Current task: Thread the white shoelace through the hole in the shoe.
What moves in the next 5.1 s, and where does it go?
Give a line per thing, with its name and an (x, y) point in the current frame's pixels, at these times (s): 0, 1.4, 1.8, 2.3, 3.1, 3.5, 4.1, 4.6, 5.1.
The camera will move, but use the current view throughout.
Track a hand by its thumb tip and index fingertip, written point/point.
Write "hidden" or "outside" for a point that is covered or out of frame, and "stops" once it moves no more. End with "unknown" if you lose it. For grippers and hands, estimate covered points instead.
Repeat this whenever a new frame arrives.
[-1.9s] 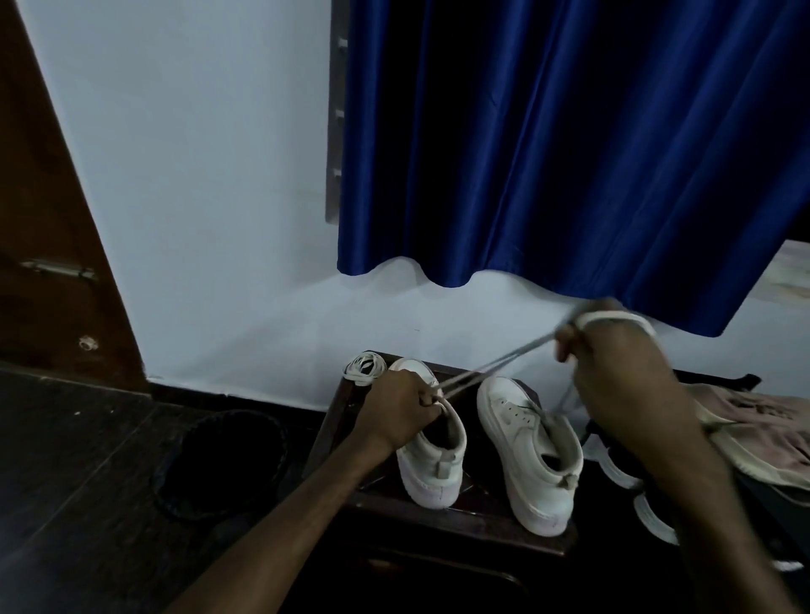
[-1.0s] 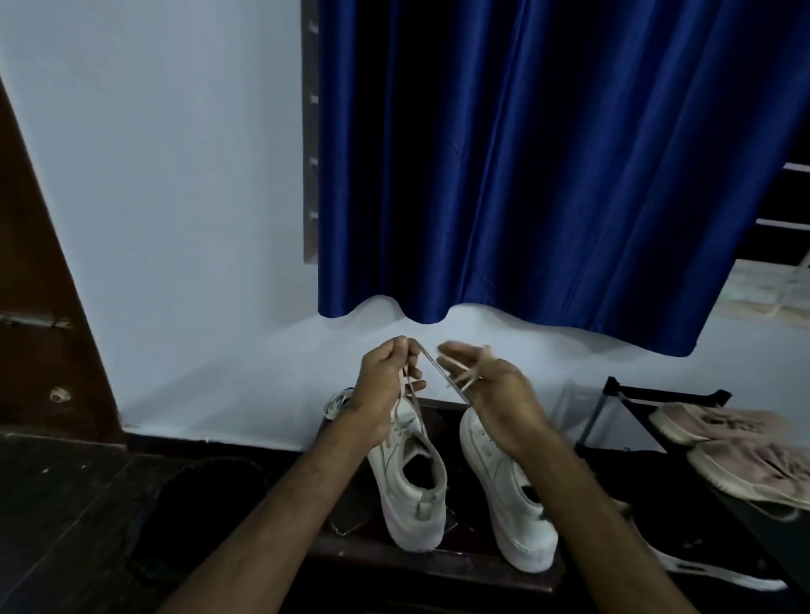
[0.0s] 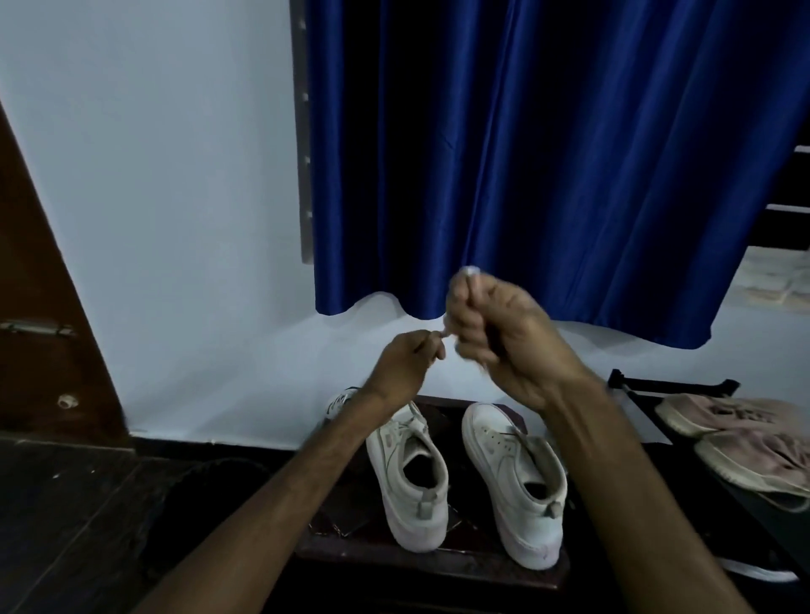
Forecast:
white sneaker: (409, 476) (409, 476) (409, 476) (413, 476) (404, 475) (396, 474) (363, 465) (359, 459) (359, 459)
white sneaker: (515, 484) (515, 484) (515, 484) (515, 484) (515, 484) (515, 484) (515, 484) (510, 484) (462, 496)
white shoelace: (447, 332) (428, 402) (435, 387) (419, 435) (413, 448) (403, 450) (369, 435) hidden hidden
white shoelace: (339, 403) (339, 403) (339, 403) (339, 403) (339, 403) (356, 403) (352, 375) (435, 407) (438, 410)
left hand: (435, 334)/(442, 363) (418, 371)/(419, 390) (434, 396)/(433, 382) (414, 434)/(404, 421) (400, 437)/(400, 423) (342, 414)/(355, 401) (346, 375)/(347, 373) (429, 401)/(427, 401) (431, 408)/(433, 406)
right hand: (465, 278)/(457, 300) (439, 369)/(431, 388) (429, 387)/(428, 388) (434, 427)/(426, 426) (408, 466)/(426, 436) (415, 464)/(419, 441) (380, 448)/(390, 418) (526, 458)/(531, 465) (483, 449)/(504, 491)

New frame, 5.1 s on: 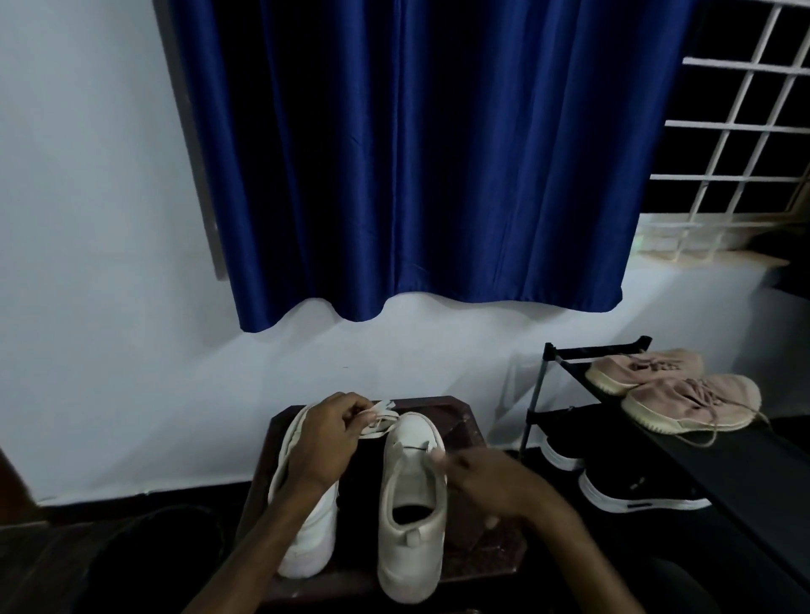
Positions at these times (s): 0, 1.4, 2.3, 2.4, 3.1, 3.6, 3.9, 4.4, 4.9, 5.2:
white sneaker: (413, 503) (407, 486) (405, 504) (404, 503) (401, 506) (404, 506) (408, 504) (409, 502) (409, 508) (411, 508)
white shoelace: (377, 419) (408, 393) (389, 406) (389, 406) (387, 406) (392, 406) (386, 407) (380, 408) (388, 411) (386, 411)
left hand: (371, 417)/(373, 415) (384, 381)/(382, 384) (422, 447)/(431, 444) (422, 447)/(432, 445) (419, 448)/(425, 447) (402, 429)/(405, 430) (422, 451)/(402, 436) (401, 434)/(383, 451) (389, 447)/(390, 449) (384, 443)/(394, 445)
right hand: (426, 451)/(453, 488) (520, 368)/(512, 367) (439, 447)/(440, 445) (439, 447)/(438, 445) (431, 452)/(435, 437) (411, 430)/(417, 435) (419, 429)/(420, 432) (407, 431)/(406, 436) (400, 441)/(405, 447) (389, 443)/(397, 445)

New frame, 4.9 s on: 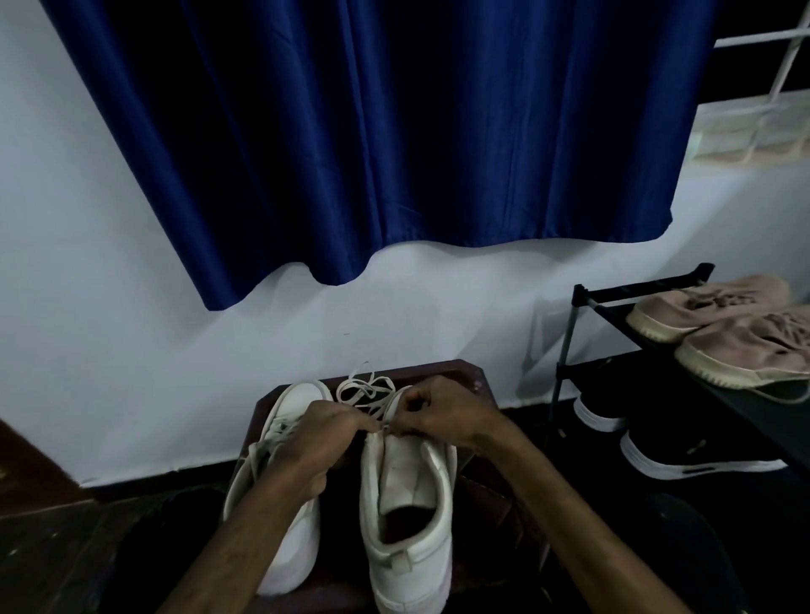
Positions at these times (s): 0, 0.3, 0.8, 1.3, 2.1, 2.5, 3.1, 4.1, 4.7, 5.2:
white sneaker: (409, 500) (411, 500) (414, 499) (413, 498) (413, 495) (376, 487) (392, 495) (409, 490) (403, 486) (403, 483)
white shoelace: (367, 394) (366, 393) (367, 395) (369, 394) (367, 393) (360, 389) (362, 385) (319, 372) (364, 396) (382, 406)
left hand: (378, 432)/(379, 435) (373, 427)/(383, 430) (354, 414)/(362, 413) (368, 395)/(360, 408) (364, 393)/(353, 430) (320, 354)/(349, 385) (340, 381)/(331, 405) (243, 340)/(241, 358) (363, 384)/(352, 397) (333, 360)/(329, 378)
right hand: (390, 426)/(396, 432) (377, 428)/(388, 429) (422, 398)/(416, 422) (425, 409)/(416, 423) (456, 418)/(411, 410) (437, 404)/(416, 406) (394, 408)/(368, 398) (425, 401)/(403, 398) (442, 386)/(418, 372) (471, 395)/(472, 400)

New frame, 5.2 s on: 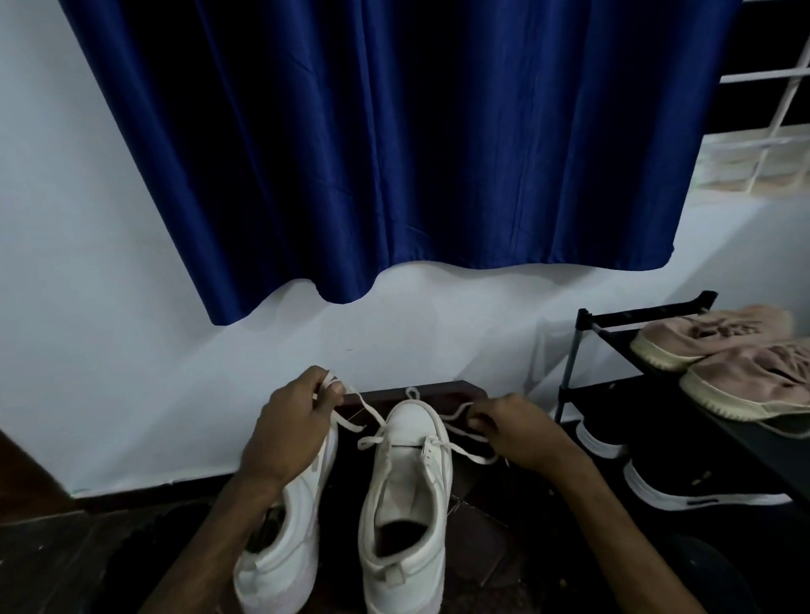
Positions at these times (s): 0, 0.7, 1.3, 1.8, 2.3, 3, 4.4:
white shoelace: (386, 428) (406, 442) (372, 439) (367, 451) (388, 478) outside (453, 463)
left hand: (339, 380)/(334, 399) (387, 442)/(379, 440) (343, 398)/(337, 410) (309, 391)/(307, 396) (249, 164)/(251, 163) unknown
right hand: (474, 418)/(475, 424) (445, 425)/(425, 420) (466, 427)/(434, 417) (467, 475)/(464, 471) (505, 73)/(493, 70) outside (455, 451)/(475, 459)

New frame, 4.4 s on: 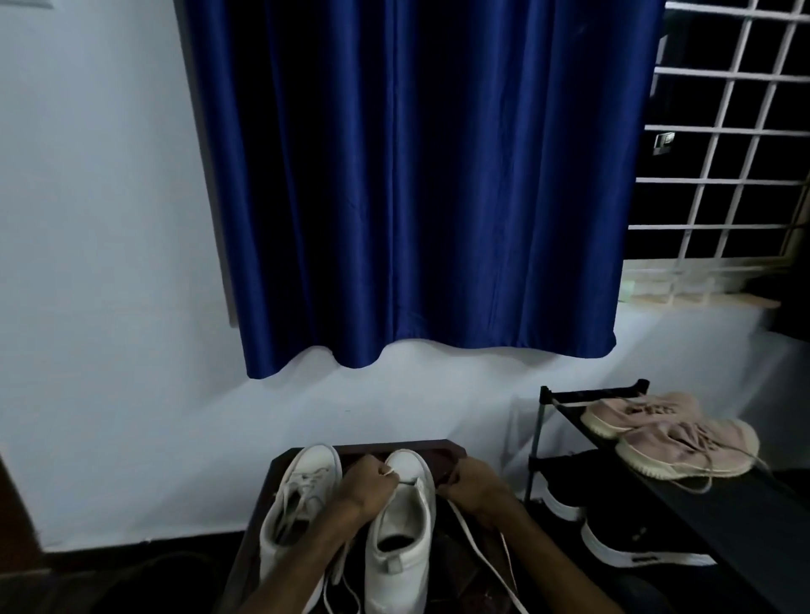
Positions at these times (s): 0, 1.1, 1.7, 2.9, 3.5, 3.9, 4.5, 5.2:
white sneaker: (401, 534) (401, 534) (401, 534) (401, 534) (400, 528) (399, 530) (424, 525) (415, 524)
white shoelace: (437, 496) (389, 180) (404, 159) (399, 485) (398, 478) (381, 477) (385, 481) (362, 474)
left hand: (399, 476)/(389, 487) outside outside (311, 300)/(320, 306) (384, 476)/(380, 489) (373, 475)/(379, 484) (381, 488)/(391, 486) (331, 473)/(342, 468)
right hand: (438, 489)/(454, 499) outside outside (433, 265)/(432, 269) (408, 463)/(408, 463) (390, 474)/(390, 478) (392, 470)/(396, 478) (408, 502)/(420, 491)

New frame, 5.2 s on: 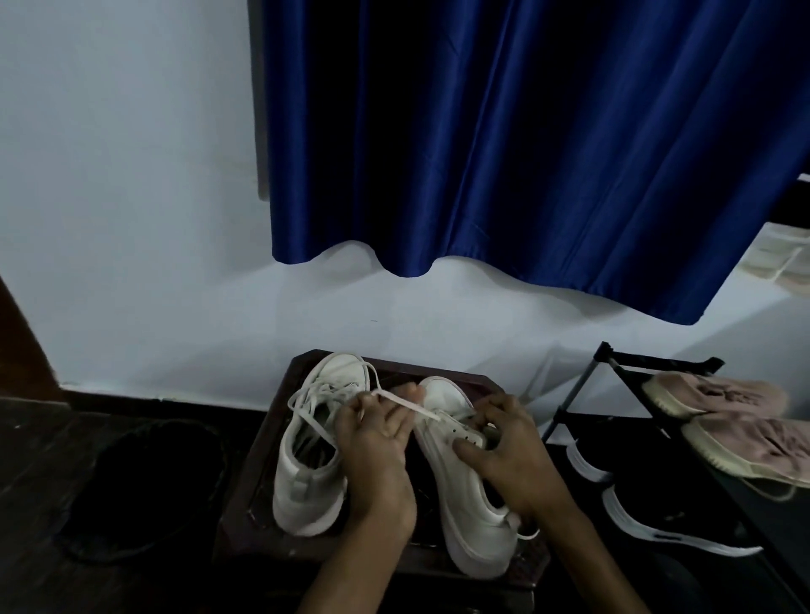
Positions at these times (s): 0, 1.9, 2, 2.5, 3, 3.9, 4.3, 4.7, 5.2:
white sneaker: (466, 476) (473, 480) (473, 480) (473, 480) (473, 480) (473, 480) (473, 480) (484, 484) (483, 483)
white shoelace: (408, 405) (385, 507) (378, 500) (382, 468) (431, 359) (409, 439) (404, 445) (383, 432) (380, 431)
left hand: (371, 395)/(385, 393) (328, 418)/(286, 467) (326, 403)/(292, 456) (390, 381)/(362, 424) (429, 473)/(415, 460) (435, 289)/(450, 299) (364, 232)/(395, 245) (482, 404)/(486, 413) (481, 409)/(479, 412)
right hand: (452, 444)/(468, 436) (432, 378)/(435, 379) (408, 379)/(414, 379) (402, 337)/(412, 333) (584, 120)/(585, 129) (441, 286)/(445, 285) (470, 384)/(478, 388) (500, 420)/(493, 427) (498, 421)/(485, 421)

